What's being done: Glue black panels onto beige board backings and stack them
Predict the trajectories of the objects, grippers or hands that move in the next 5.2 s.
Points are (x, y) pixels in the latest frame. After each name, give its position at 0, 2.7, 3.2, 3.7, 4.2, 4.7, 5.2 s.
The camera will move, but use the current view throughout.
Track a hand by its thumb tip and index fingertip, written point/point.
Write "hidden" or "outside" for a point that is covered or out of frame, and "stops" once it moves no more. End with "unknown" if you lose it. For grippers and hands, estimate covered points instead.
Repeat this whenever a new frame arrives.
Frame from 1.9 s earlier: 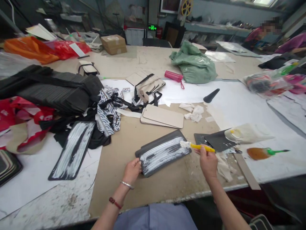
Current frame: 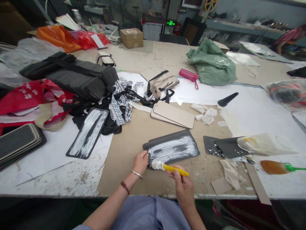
yellow-handled glue brush: (170, 169) (265, 141) (235, 141) (206, 142) (177, 143) (206, 139) (166, 160)
black rectangular panel: (173, 149) (121, 106) stops
right hand: (181, 172)/(177, 168) (267, 139)/(263, 140) unknown

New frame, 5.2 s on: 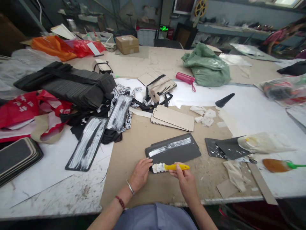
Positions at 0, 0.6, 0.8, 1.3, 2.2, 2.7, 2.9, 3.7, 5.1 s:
yellow-handled glue brush: (170, 167) (219, 156) (211, 158) (167, 180) (168, 156) (180, 158) (208, 151) (187, 150) (188, 161)
left hand: (147, 168)/(154, 165) (150, 170)/(155, 165) (152, 172)/(155, 166) (151, 171)/(154, 166) (148, 174)/(154, 166) (154, 173)/(154, 167) (153, 172)/(154, 166) (155, 174)/(155, 166) (153, 162)/(152, 163)
right hand: (178, 166)/(176, 165) (226, 156)/(222, 156) (213, 163)/(210, 158) (171, 190)/(166, 180) (175, 156)/(174, 154) (185, 158)/(183, 157) (213, 151)/(210, 151) (193, 156)/(185, 148) (191, 170)/(187, 162)

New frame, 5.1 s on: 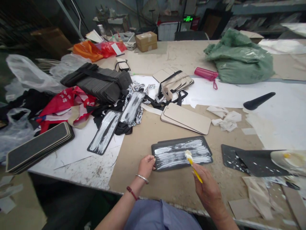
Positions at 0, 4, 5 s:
yellow-handled glue brush: (193, 165) (242, 167) (208, 147)
black rectangular panel: (182, 154) (86, 134) (86, 134)
left hand: (156, 159)/(155, 160) (151, 169)/(159, 165) (157, 169)/(164, 167)
right hand: (195, 175)/(190, 166) (253, 168)/(246, 167) (214, 145)/(212, 147)

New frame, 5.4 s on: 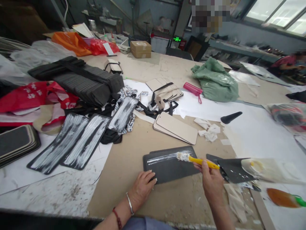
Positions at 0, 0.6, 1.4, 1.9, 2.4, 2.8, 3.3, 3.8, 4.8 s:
yellow-handled glue brush: (197, 161) (200, 159) (281, 179) (266, 170) (264, 186) (188, 182) (181, 179) (185, 175) (193, 167)
left hand: (151, 184)/(157, 181) (150, 184)/(157, 181) (155, 185)/(160, 181) (157, 185)/(160, 179) (149, 180)/(158, 178) (148, 172)/(155, 168) (144, 177)/(154, 171) (144, 177)/(154, 172) (147, 183)/(157, 176)
right hand: (203, 162)/(201, 160) (205, 159)/(203, 160) (294, 185)/(290, 182) (271, 167)/(270, 169) (277, 192)/(272, 191) (198, 184)/(194, 180) (188, 179)/(185, 177) unknown

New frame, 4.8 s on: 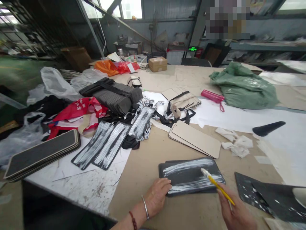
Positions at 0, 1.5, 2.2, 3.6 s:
yellow-handled glue brush: (217, 185) (179, 182) (195, 186) (208, 193)
left hand: (163, 193)/(174, 188) (163, 195)/(169, 189) (159, 195)/(168, 189) (164, 184)/(166, 176)
right hand: (219, 197)/(217, 184) (189, 184)/(187, 180) (200, 188)/(199, 184) (210, 203)/(206, 191)

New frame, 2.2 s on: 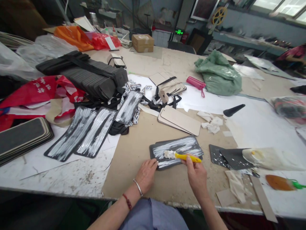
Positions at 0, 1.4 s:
yellow-handled glue brush: (182, 157) (192, 160)
left hand: (151, 170)/(159, 164) (155, 160)/(156, 154)
right hand: (187, 157)/(185, 155) (193, 167)/(191, 159)

